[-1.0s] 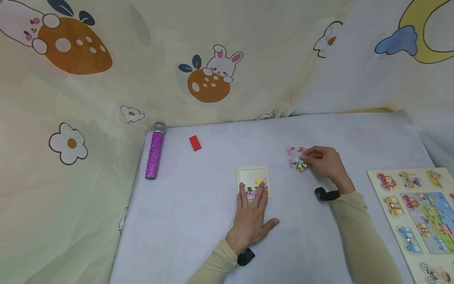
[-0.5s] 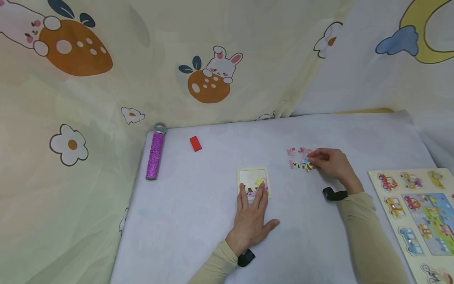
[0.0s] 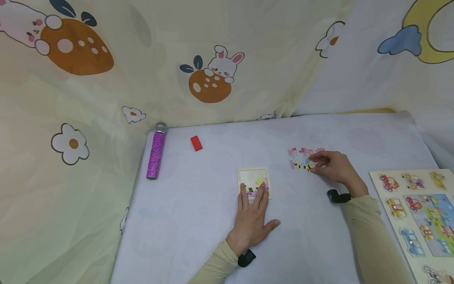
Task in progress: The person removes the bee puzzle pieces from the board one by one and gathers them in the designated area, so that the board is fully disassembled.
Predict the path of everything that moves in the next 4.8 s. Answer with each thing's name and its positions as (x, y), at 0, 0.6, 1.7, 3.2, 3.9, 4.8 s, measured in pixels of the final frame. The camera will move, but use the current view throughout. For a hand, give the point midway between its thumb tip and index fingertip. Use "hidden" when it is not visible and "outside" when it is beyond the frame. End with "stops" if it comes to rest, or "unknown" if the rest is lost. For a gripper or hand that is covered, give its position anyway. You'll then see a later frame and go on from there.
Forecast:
puzzle piece with yellow patch: (260, 182) (260, 182) (261, 183) (269, 179) (320, 162) (322, 165)
right hand: (313, 165) (312, 164) (269, 184) (276, 178) (329, 162) (330, 165)

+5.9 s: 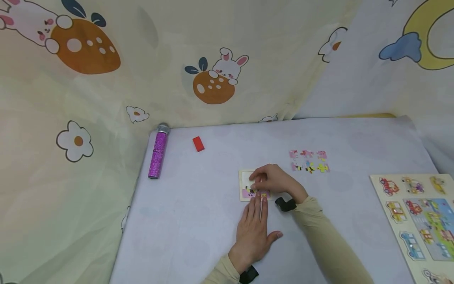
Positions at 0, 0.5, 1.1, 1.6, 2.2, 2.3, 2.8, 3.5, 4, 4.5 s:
pink corner puzzle piece with stripes: (246, 192) (246, 193) (246, 193) (245, 191) (281, 177) (287, 175) (298, 179) stops
left hand: (276, 217) (276, 217) (274, 221) (275, 219) (276, 215) (275, 214) (272, 208) (270, 210) stops
right hand: (254, 186) (249, 192) (248, 195) (246, 194) (282, 178) (288, 177) (300, 181) (300, 182) (291, 180) (257, 192)

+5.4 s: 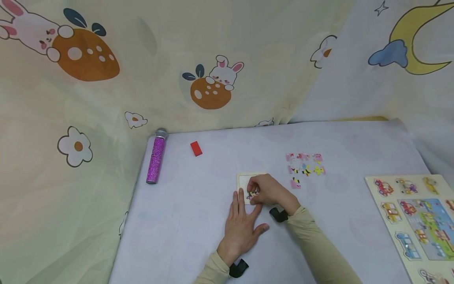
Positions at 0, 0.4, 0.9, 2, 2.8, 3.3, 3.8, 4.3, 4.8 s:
pink edge puzzle piece with dark marks: (252, 196) (251, 195) (252, 195) (280, 175) (311, 181) stops
right hand: (252, 199) (250, 199) (252, 198) (282, 178) (315, 184) (314, 185) (313, 183) (275, 194) (268, 197)

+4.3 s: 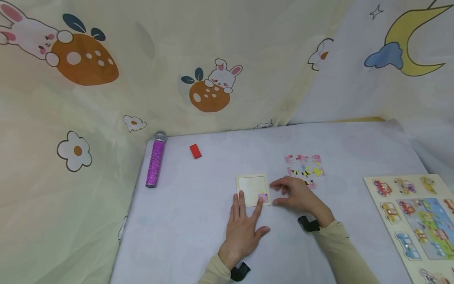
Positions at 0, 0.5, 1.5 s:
right hand: (275, 195) (268, 198) (264, 200)

